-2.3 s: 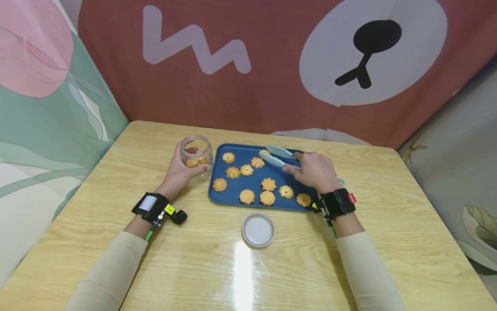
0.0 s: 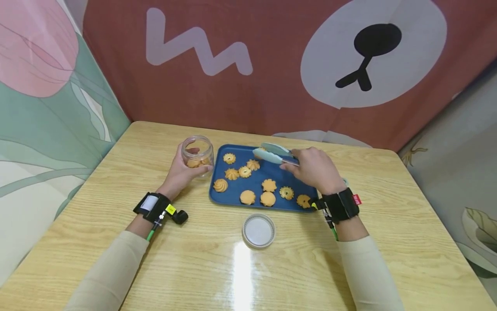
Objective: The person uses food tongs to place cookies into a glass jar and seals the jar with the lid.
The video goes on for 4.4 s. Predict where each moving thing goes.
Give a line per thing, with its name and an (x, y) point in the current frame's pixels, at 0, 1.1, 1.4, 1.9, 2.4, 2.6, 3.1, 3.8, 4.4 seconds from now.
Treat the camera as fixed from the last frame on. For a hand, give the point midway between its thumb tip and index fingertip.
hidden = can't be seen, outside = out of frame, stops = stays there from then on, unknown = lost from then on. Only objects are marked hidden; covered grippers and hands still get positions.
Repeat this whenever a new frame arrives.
light blue food tongs: (280, 155) (240, 142) (231, 143) (223, 145) (225, 146) (228, 144) (256, 148) (286, 174) (290, 187)
golden butter cookie: (262, 149) (218, 136) (207, 136) (199, 138) hidden hidden hidden hidden hidden
right hand: (288, 164) (248, 150) (239, 153) (229, 153) (233, 154) (237, 153) (265, 158) (296, 180) (300, 191)

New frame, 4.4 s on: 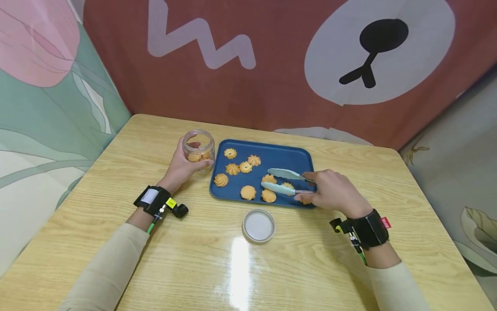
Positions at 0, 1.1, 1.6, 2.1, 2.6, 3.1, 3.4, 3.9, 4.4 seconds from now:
light blue food tongs: (291, 183) (288, 173) (280, 162) (266, 150) (255, 145) (243, 141) (238, 138) (227, 137) (221, 140)
star-shaped butter cookie: (269, 180) (262, 174) (253, 159) (240, 149) (229, 142) (218, 138) (211, 136) (202, 135) (197, 141)
right hand: (301, 187) (296, 177) (287, 166) (273, 157) (262, 151) (250, 148) (244, 145) (234, 142) (230, 146)

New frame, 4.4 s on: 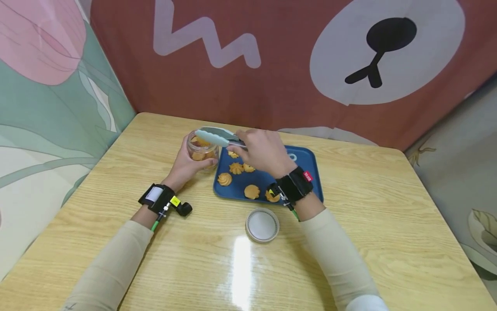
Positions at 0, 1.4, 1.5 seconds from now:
light blue food tongs: (226, 139) (262, 141) (265, 143)
right hand: (234, 145) (268, 147) (271, 149)

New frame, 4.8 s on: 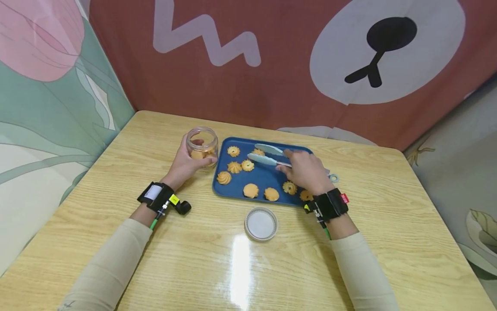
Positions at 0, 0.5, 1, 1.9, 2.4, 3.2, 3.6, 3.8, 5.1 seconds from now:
light blue food tongs: (276, 157) (270, 149) (258, 142) (232, 136) (224, 138) (224, 138) (234, 138) (243, 142) (270, 168)
ridged butter cookie: (259, 153) (252, 144) (240, 136) (212, 131) (204, 133) hidden hidden hidden hidden
right hand: (282, 161) (277, 153) (267, 147) (242, 139) (233, 142) (232, 141) (243, 143) (251, 146) (277, 171)

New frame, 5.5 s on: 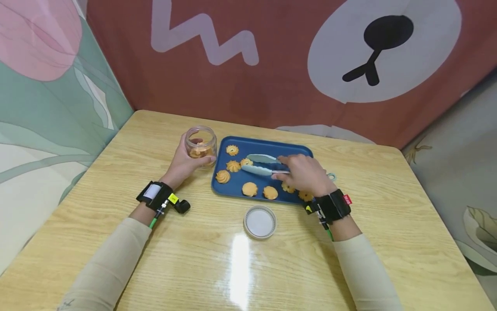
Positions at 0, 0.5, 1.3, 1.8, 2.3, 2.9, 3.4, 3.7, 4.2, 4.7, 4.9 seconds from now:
light blue food tongs: (270, 166) (271, 166) (271, 161) (268, 156) (256, 147) (244, 142) (234, 138) (228, 136) (226, 138) (230, 138) (234, 137)
flower-shaped cookie with dark center: (246, 162) (246, 164) (246, 158) (243, 152) (229, 141) (216, 134) (208, 132) (201, 131) (200, 150) hidden hidden
right hand: (276, 169) (277, 168) (278, 164) (275, 159) (263, 150) (252, 144) (243, 142) (237, 140) (234, 140) (240, 141) (244, 140)

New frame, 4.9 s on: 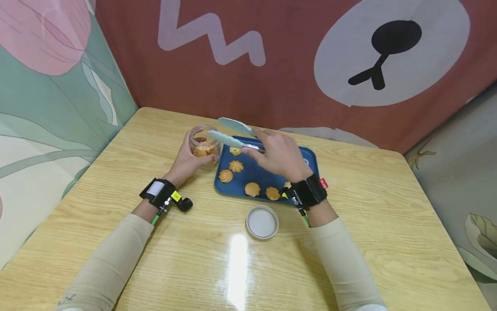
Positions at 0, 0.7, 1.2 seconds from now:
light blue food tongs: (239, 136) (259, 151) (263, 161)
right hand: (249, 140) (266, 153) (270, 162)

